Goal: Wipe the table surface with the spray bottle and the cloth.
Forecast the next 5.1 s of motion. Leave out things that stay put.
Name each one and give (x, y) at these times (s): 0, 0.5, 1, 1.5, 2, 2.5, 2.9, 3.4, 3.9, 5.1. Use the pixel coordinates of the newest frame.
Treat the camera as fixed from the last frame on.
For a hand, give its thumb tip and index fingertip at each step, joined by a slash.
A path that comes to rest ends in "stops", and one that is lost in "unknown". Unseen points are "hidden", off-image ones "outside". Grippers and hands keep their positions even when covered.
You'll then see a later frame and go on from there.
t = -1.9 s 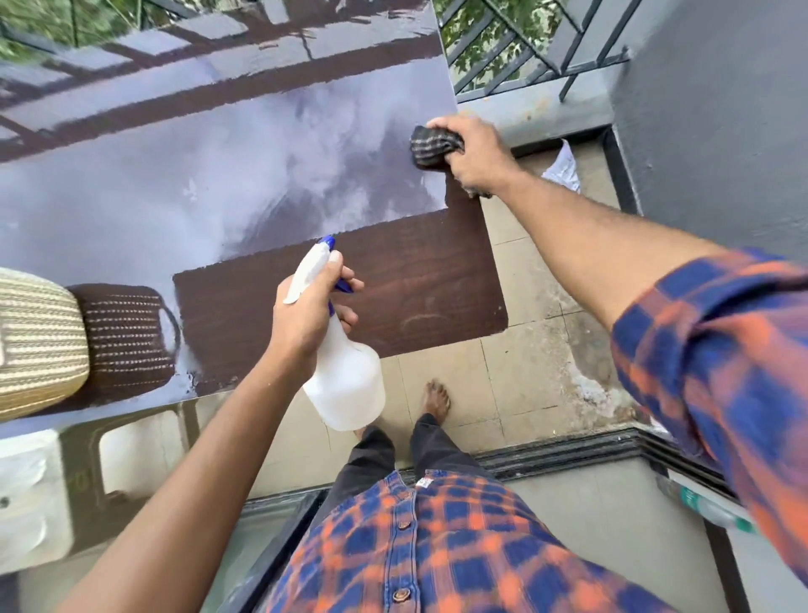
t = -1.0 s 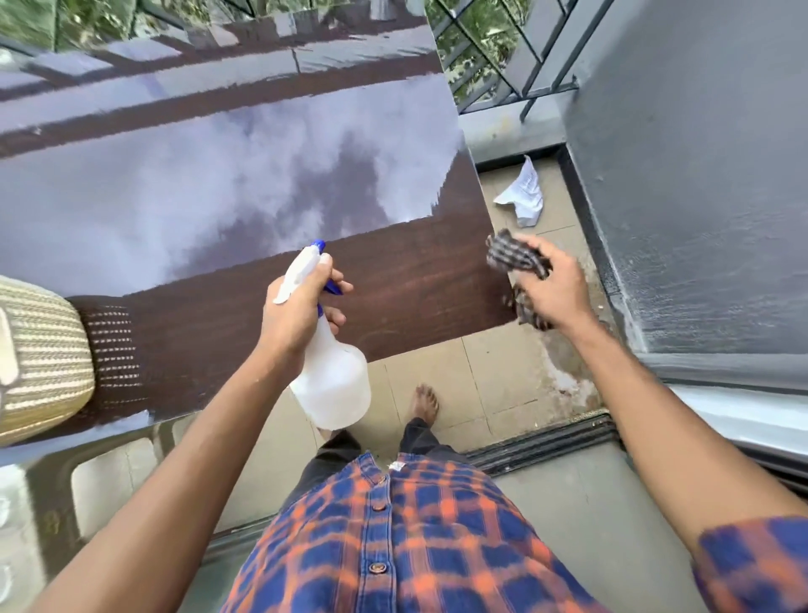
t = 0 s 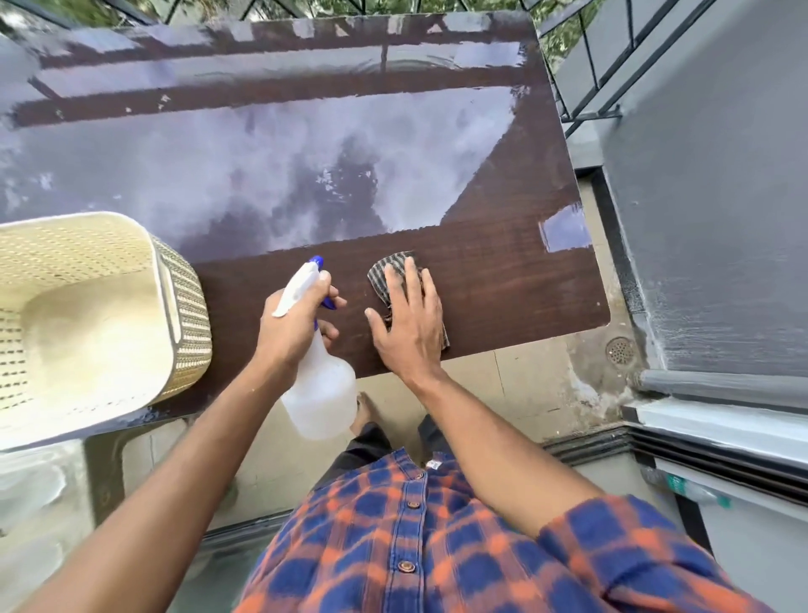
white spray bottle with blue nozzle: (316, 368) (354, 354) (345, 330) (352, 302) (342, 279) (377, 238) (343, 204) (351, 145) (342, 100) (415, 221)
dark checkered cloth: (396, 288) (592, 287) (361, 285) (567, 199) (345, 190) (487, 134) (334, 135) (452, 86) (410, 9) (534, 251)
left hand: (325, 274)/(337, 298) (370, 264)/(378, 287) (342, 237)/(354, 258) (344, 210)/(355, 233) (319, 187)/(334, 207) (355, 147)/(368, 170) (318, 113)/(337, 132) (344, 55)/(355, 82) (335, 11)/(346, 30) (409, 121)/(420, 151)
right hand: (372, 312)/(393, 271) (610, 304)/(612, 267) (373, 305)/(352, 282) (582, 220)/(575, 187) (370, 207)/(338, 182) (505, 158)/(487, 123) (361, 146)/(331, 125) (479, 96)/(459, 66) (425, 17)/outside (561, 268)/(536, 241)

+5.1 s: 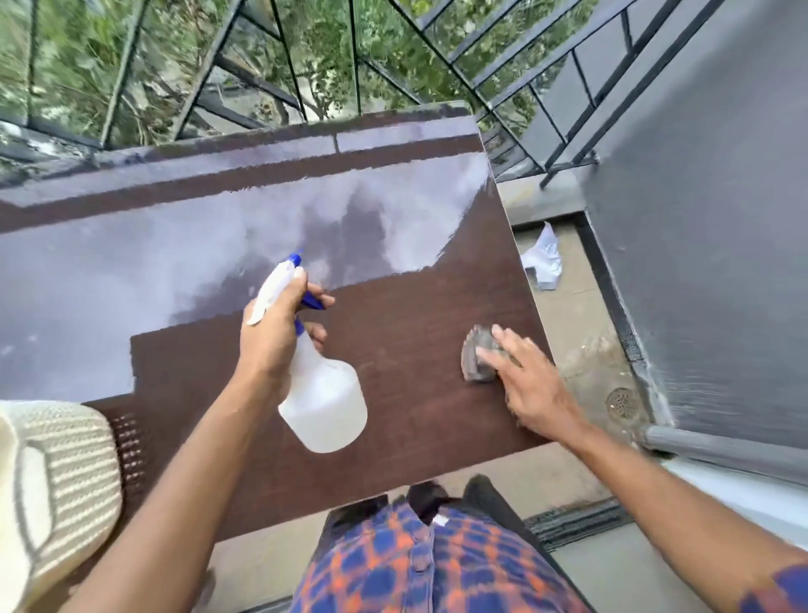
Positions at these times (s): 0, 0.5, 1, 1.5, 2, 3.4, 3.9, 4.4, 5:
white spray bottle with blue nozzle: (314, 375) (366, 494) (364, 560) outside outside outside outside outside outside
dark checkered cloth: (482, 355) (480, 273) (437, 428) (445, 359) (315, 475) (269, 521) (168, 514) (36, 489) (57, 498)
left hand: (301, 270)/(320, 294) (345, 382)/(362, 403) (335, 435)/(355, 455) (227, 511)/(254, 527) (157, 560)/(182, 579) outside outside outside outside
right hand: (513, 373)/(483, 346) (500, 297)/(483, 266) (474, 463)/(440, 435) (466, 389)/(446, 359) (353, 500)/(306, 482) (289, 521)/(245, 551) (120, 531)/(61, 505) outside outside

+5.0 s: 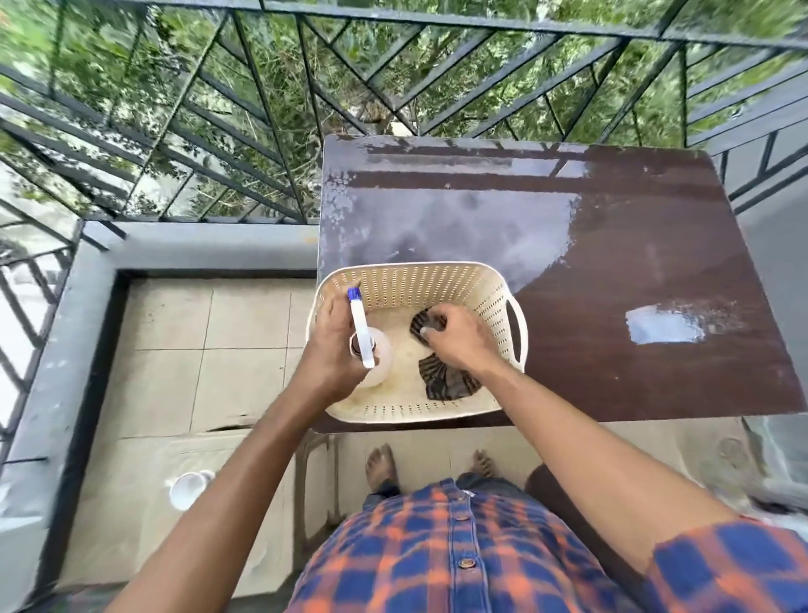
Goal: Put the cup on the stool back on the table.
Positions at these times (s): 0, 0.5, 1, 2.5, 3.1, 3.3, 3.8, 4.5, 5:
clear drinking glass: (241, 551) (241, 551) (241, 551) (91, 420) (517, 180) (525, 177) (526, 148) (520, 154) (520, 154)
clear drinking glass: (246, 479) (246, 479) (246, 479) (189, 341) (566, 181) (581, 185) (574, 155) (589, 149) (589, 151)
left hand: (374, 348)/(363, 296) (227, 391)/(215, 374) (222, 597)/(210, 601) (151, 407)/(31, 411) (563, 191)/(507, 152) (558, 187)/(524, 154) (556, 151)/(528, 128) (535, 163)/(513, 157) (483, 222)/(463, 229)
right hand: (423, 329)/(429, 311) (302, 278)/(300, 283) (217, 528)/(191, 506) (192, 371)/(169, 299) (586, 188)/(585, 142) (596, 183)/(597, 148) (580, 148)/(591, 115) (612, 161)/(619, 136) (544, 185)/(535, 183)

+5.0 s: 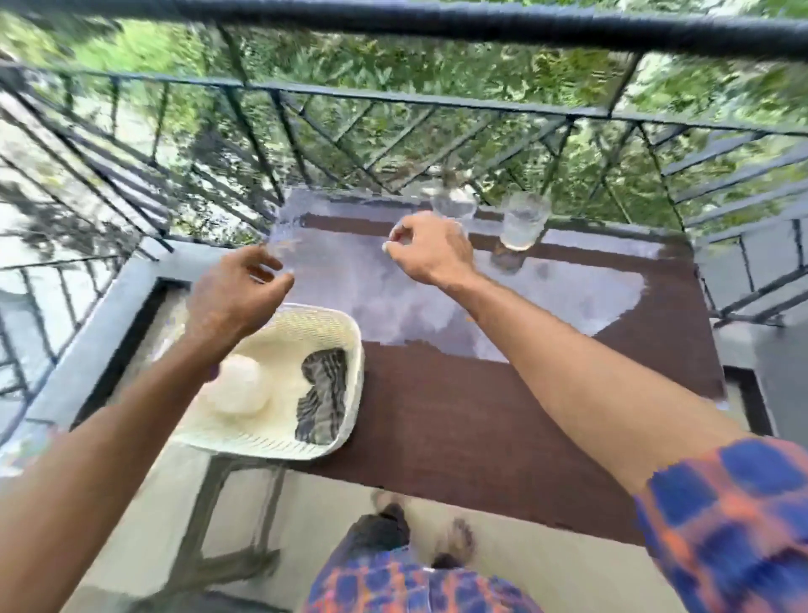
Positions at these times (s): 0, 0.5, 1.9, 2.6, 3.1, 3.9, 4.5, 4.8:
small cream cup: (67, 540) (67, 540) outside (328, 214) (527, 265) (577, 240) stops
small white cup with handle: (94, 481) (94, 481) (40, 389) (420, 219) (585, 269) (629, 239) stops
left hand: (291, 272)/(283, 276) outside (9, 469)/outside (355, 232)/(318, 195) (541, 281)/(525, 252) (581, 254)/(572, 223) (577, 263)/(565, 240) (523, 296)/(524, 283)
right hand: (386, 245)/(390, 242) outside/(4, 322) (25, 409)/(40, 377) (407, 233)/(426, 211) (576, 271)/(594, 250) (621, 239)/(636, 219) (645, 262)/(649, 262) (601, 291)/(596, 294)

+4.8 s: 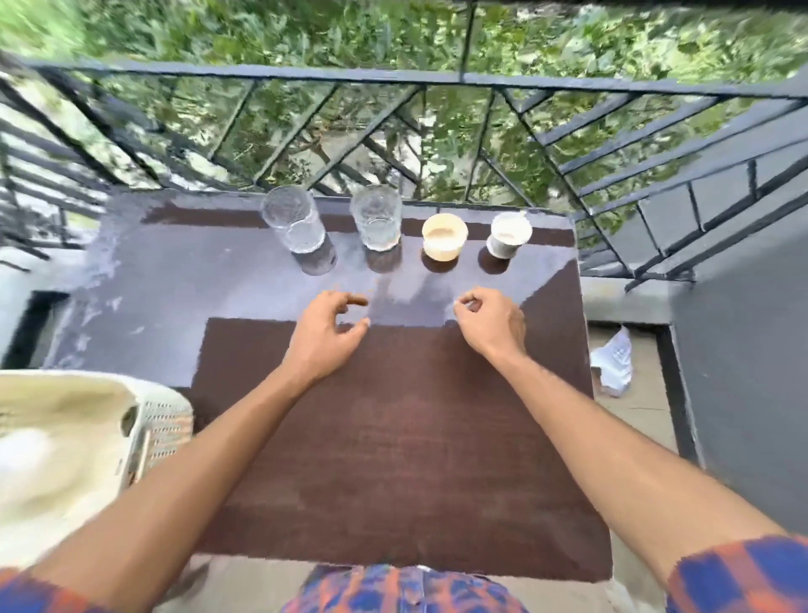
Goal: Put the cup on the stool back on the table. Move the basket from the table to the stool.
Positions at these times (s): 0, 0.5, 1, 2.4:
cream plastic basket: (76, 461) (76, 461) (85, 448) outside
left hand: (364, 324)/(366, 307) (11, 463)/(8, 438) outside outside
right hand: (460, 303)/(458, 305) (193, 395)/(219, 403) (93, 456)/(152, 437) outside

